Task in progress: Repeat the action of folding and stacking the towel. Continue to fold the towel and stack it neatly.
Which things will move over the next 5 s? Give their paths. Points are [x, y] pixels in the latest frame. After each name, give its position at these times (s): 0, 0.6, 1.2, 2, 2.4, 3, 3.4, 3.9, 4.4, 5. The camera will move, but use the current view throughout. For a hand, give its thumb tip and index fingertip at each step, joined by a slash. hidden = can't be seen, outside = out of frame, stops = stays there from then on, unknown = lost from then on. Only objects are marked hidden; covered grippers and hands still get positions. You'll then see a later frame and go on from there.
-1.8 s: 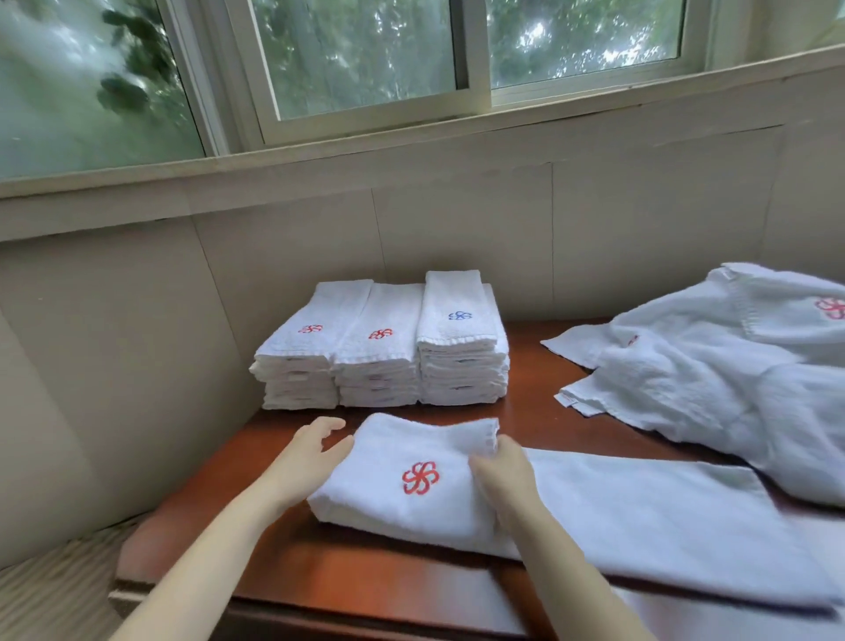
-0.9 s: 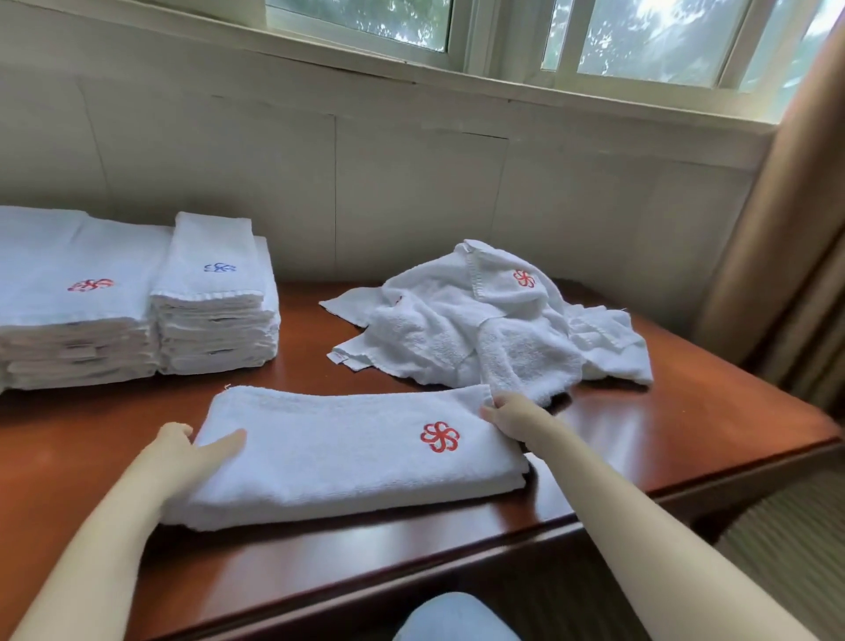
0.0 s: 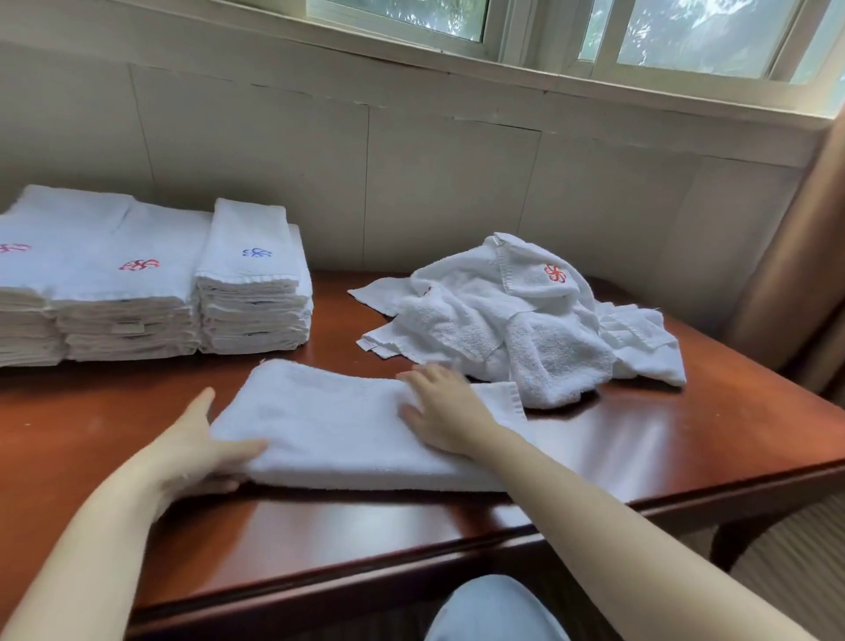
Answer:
white towel with red flower logo: [363, 430] [368, 438] [111, 284] [152, 238] [149, 242] [144, 234] stops
left hand: [272, 445]/[227, 390] [294, 425]/[301, 389] [11, 179]/[11, 115] [96, 248]/[55, 231] [93, 254]/[74, 235] [152, 254]/[138, 226] [125, 283]/[203, 272] [241, 335]/[282, 331] [377, 337]/[398, 338] [453, 351]/[466, 356]
right hand: [402, 402]/[399, 377] [359, 360]/[357, 356] [175, 218]/[143, 183] [195, 216]/[189, 197] [179, 218]/[192, 225] [170, 219]/[188, 213] [173, 252]/[179, 257] [375, 306]/[362, 309] [554, 308]/[546, 293] [573, 304]/[564, 302]

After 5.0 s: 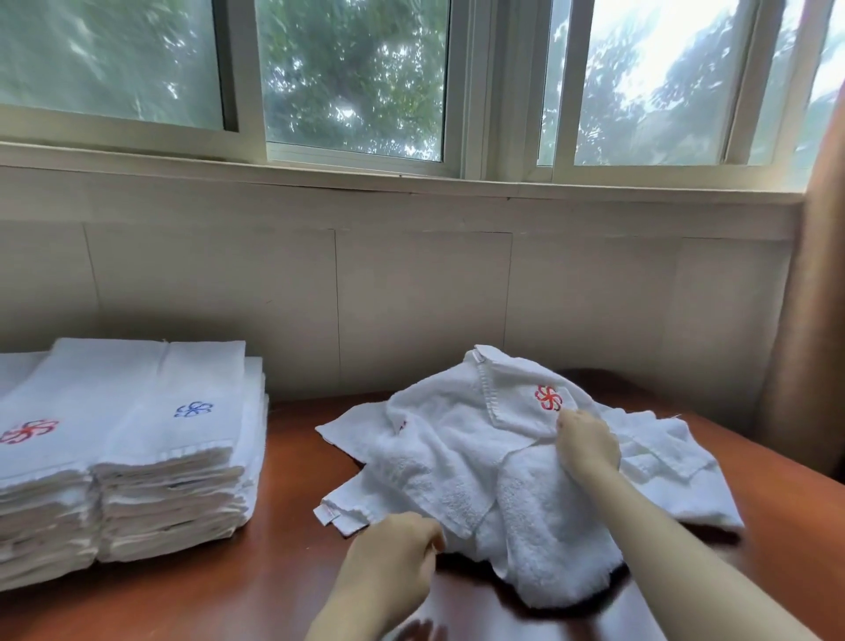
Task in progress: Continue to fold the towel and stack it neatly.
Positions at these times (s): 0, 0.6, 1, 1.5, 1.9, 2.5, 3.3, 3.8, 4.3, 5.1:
white towel with red flower logo and tag: [526, 399] [513, 406] [465, 528] outside outside outside outside outside outside outside
left hand: [426, 533]/[446, 534] [362, 621]/[399, 612] [276, 564]/[343, 593] outside outside outside outside outside outside outside
right hand: [576, 431]/[565, 426] [529, 441]/[525, 454] [325, 610]/[300, 617] [304, 639]/[290, 629] outside/[286, 596] [299, 580]/[290, 556] [386, 303]/[367, 300] outside outside [294, 543]/[289, 537]

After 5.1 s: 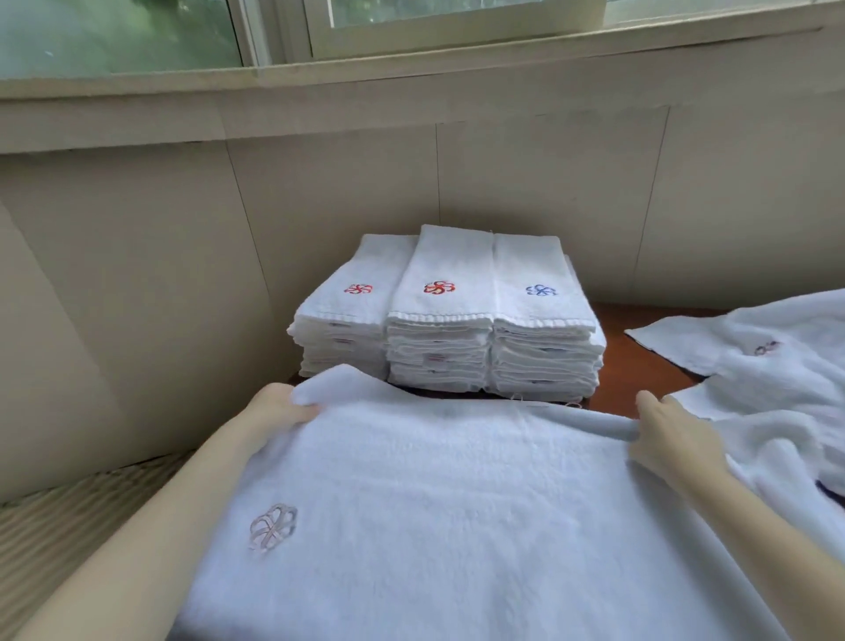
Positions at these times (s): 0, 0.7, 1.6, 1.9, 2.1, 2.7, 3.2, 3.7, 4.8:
white towel with red flower logo and tag: [469, 522] [481, 563] [558, 594] [593, 600] [608, 594] [745, 611] [698, 618] [656, 629] [506, 607]
left hand: [319, 411]/[312, 417] [202, 469]/[220, 464] [436, 464]/[423, 430] [548, 462]/[551, 450] outside [798, 427]/[788, 468] [718, 533]/[690, 487] [716, 541]/[685, 482] [579, 497]/[551, 447]
right hand: [653, 431]/[651, 424] [742, 491]/[746, 482] [828, 561]/[834, 549] outside outside outside outside outside [790, 533]/[819, 497]

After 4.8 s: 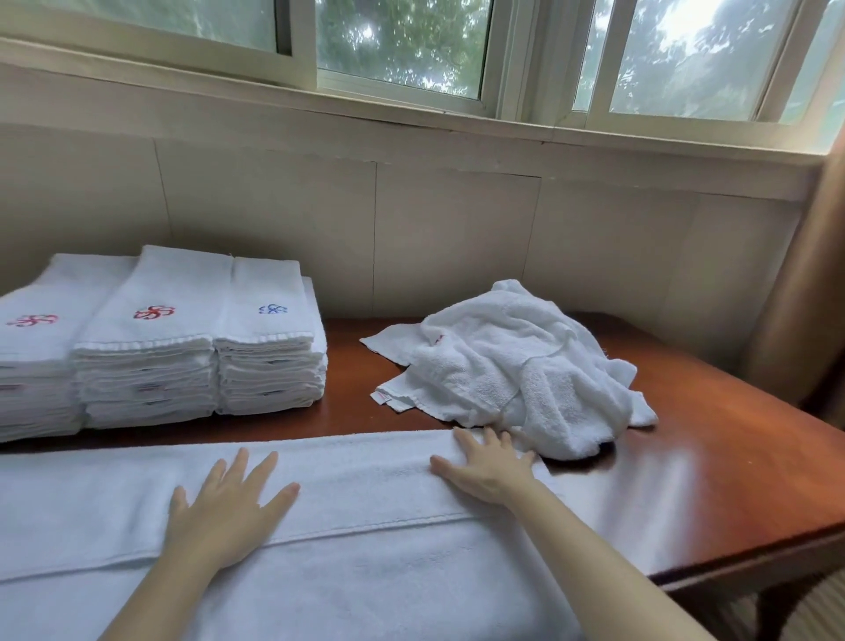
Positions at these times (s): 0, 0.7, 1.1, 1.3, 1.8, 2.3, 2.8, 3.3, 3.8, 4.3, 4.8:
white towel with red flower logo and tag: [304, 535] [304, 535] [304, 535] [304, 535] [220, 494] [232, 492] [276, 489] [281, 538] [276, 528] [282, 523] [282, 523]
left hand: [293, 481]/[275, 446] outside outside outside outside outside [156, 452]/[162, 443] [252, 485]/[262, 455] [251, 458]/[254, 467] [259, 464]/[273, 457] [195, 510]/[208, 473]
right hand: [432, 458]/[456, 431] [295, 460]/[301, 428] [152, 604]/[163, 586] outside [319, 454]/[279, 441] [324, 426]/[323, 427] [327, 424]/[342, 428] [514, 540]/[477, 531] [536, 469]/[544, 483] [275, 532]/[305, 488] [264, 490]/[271, 448]

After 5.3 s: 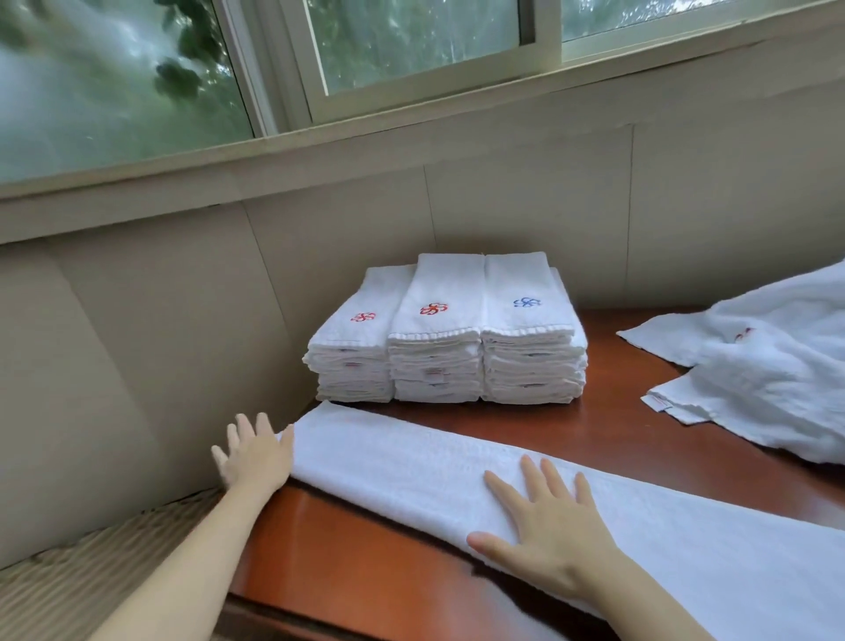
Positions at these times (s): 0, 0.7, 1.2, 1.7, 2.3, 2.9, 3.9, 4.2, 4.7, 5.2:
white towel with red flower logo and tag: [541, 515] [609, 527] [650, 534] [711, 564] [706, 565] [706, 554] [439, 394] [375, 299] [385, 309] [384, 303]
left hand: [285, 424]/[260, 415] [531, 480]/[535, 467] [518, 454]/[492, 415] [573, 484]/[515, 463] [605, 514]/[522, 445] [588, 481]/[507, 460] [351, 288]/[340, 268] [334, 269]/[348, 284] [331, 318]/[321, 298] [337, 309]/[324, 301]
right hand: [471, 535]/[486, 465] [630, 400]/[557, 435] [776, 487]/[759, 476] outside [799, 528]/[815, 496] [733, 516]/[753, 481] [453, 323]/[431, 281] [393, 276]/[391, 260] [413, 267]/[405, 259] [412, 274]/[413, 262]

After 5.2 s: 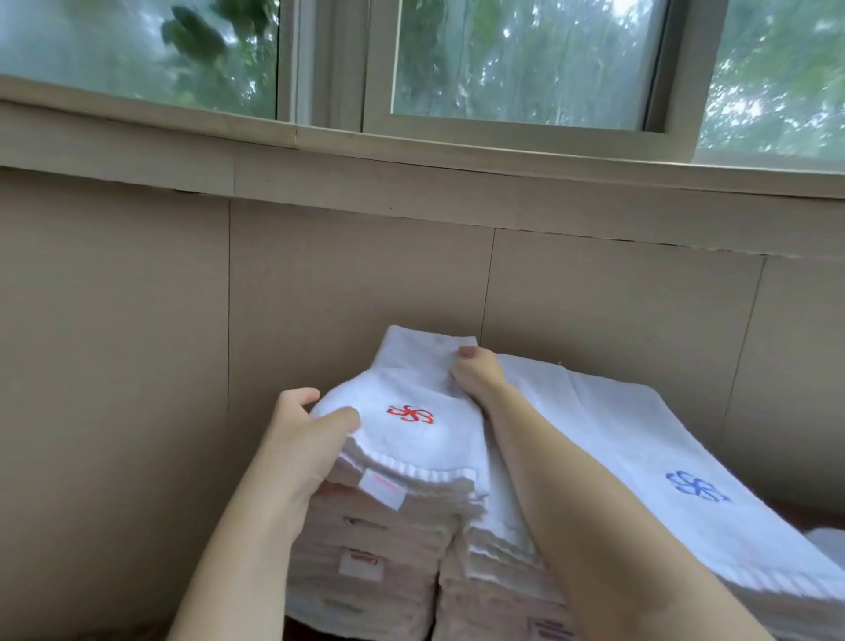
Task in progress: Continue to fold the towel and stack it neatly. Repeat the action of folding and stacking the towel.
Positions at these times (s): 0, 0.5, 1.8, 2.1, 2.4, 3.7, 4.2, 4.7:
white towel with small red mark: [829, 545] [829, 545] [829, 545] [829, 545] [829, 545] outside outside outside
left hand: [365, 423]/[329, 390] [321, 463]/[324, 378] [468, 463]/[427, 410] [461, 463]/[425, 415] [476, 637]/[465, 511] outside unknown
right hand: [461, 371]/[458, 351] [464, 369]/[460, 339] [401, 373]/[420, 354] [422, 401]/[417, 392] [564, 570]/[507, 557] unknown

